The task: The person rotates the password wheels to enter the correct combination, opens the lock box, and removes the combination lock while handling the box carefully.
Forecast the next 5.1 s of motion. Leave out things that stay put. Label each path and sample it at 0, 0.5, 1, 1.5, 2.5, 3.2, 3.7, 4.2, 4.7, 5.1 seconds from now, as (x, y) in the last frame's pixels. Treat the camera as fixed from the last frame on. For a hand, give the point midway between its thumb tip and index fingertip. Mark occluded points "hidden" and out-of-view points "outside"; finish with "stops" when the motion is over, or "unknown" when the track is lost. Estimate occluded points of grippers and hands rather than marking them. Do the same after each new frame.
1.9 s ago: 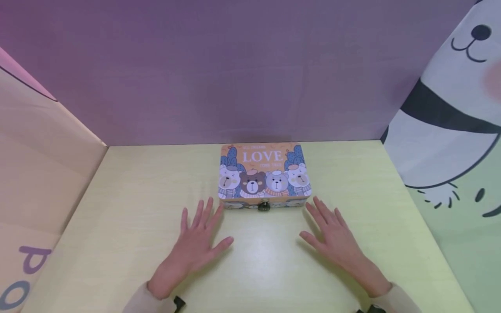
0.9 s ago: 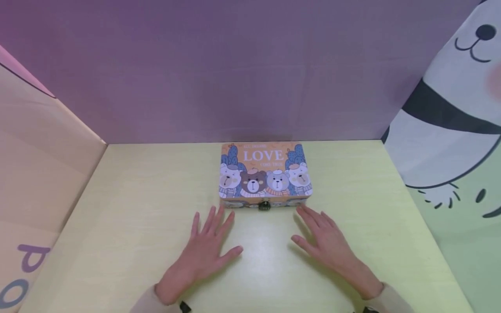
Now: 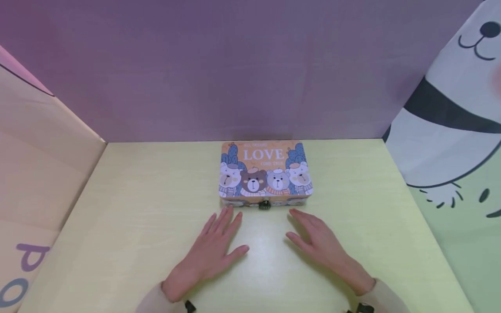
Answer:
left hand: (244, 229) (248, 227) (251, 222) (254, 217) (259, 209) stops
right hand: (290, 222) (286, 220) (281, 218) (276, 216) (272, 212) stops

